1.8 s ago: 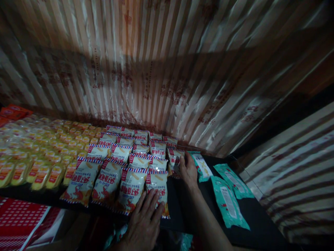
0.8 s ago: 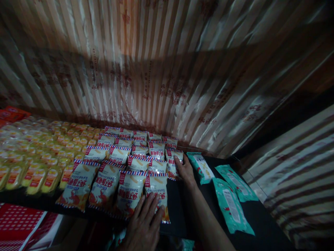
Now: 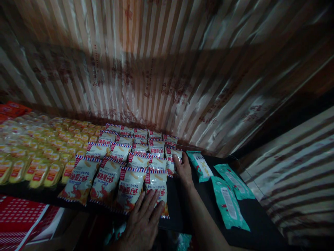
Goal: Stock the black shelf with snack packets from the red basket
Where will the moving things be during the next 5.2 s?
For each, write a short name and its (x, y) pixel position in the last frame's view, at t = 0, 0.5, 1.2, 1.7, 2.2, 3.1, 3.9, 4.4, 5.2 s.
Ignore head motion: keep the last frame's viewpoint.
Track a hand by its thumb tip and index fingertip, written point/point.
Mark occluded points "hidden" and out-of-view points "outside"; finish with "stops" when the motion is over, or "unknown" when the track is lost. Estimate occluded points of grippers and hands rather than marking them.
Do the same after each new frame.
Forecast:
left hand: (160, 222)/(165, 204) outside unknown
right hand: (175, 155)/(182, 152) (185, 200)/(187, 185) outside/(161, 244) (158, 231)/(156, 230) (157, 225)/(158, 227) outside outside outside outside

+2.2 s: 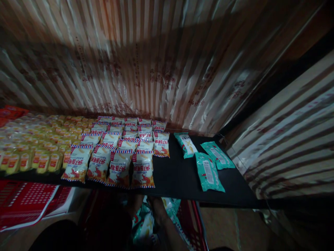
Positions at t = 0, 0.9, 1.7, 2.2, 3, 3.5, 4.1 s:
white and orange snack packet: hidden (164, 223) (155, 239) (149, 242) (152, 248) (152, 246) (147, 240)
left hand: (147, 186)/(146, 182) (160, 241)/(163, 220) (149, 247)/(151, 215) (144, 242)/(144, 219) (150, 249)/(149, 235) (156, 243)/(153, 228) (148, 232)/(146, 219)
right hand: (149, 195)/(151, 196) (166, 237)/(167, 223) (166, 230)/(160, 214) (163, 235)/(162, 233) (171, 216)/(169, 212) (168, 213)/(165, 210) outside/(151, 230)

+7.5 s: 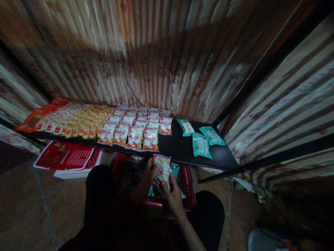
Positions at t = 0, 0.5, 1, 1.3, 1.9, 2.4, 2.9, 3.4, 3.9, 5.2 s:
white and orange snack packet: (161, 172) (167, 171) (168, 171) (171, 167) (172, 157) (172, 151) (174, 149) (172, 145) (171, 140) (168, 134)
left hand: (159, 165)/(156, 159) (162, 173)/(160, 169) (162, 174)/(161, 169) (166, 176)/(164, 168) (166, 163)/(164, 158) (168, 157)/(167, 153) (168, 155)/(167, 152) (167, 157)/(165, 147) (168, 156)/(167, 146) (168, 151)/(168, 139)
right hand: (163, 180)/(167, 171) (170, 177)/(170, 170) (172, 173)/(168, 173) (175, 171)/(173, 169) (177, 161)/(174, 159) (178, 154)/(175, 153) (179, 151)/(175, 152) (177, 147)/(176, 147) (176, 141)/(174, 142) (173, 136)/(172, 136)

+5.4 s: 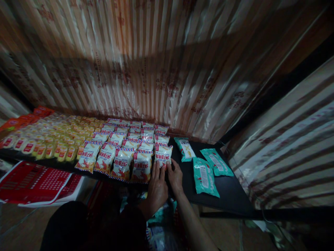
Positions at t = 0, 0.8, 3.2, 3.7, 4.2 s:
white and orange snack packet: hidden hidden hidden (137, 201) (139, 219)

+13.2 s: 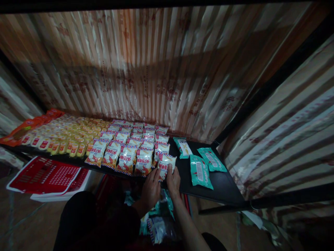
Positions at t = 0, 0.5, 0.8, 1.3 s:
left hand: (158, 183)/(161, 169) (152, 178)/(156, 167) (155, 178)/(157, 166) (157, 178)/(159, 166)
right hand: (171, 165)/(168, 167) (170, 162)/(169, 161) (168, 163)/(167, 161) (167, 163)/(170, 159)

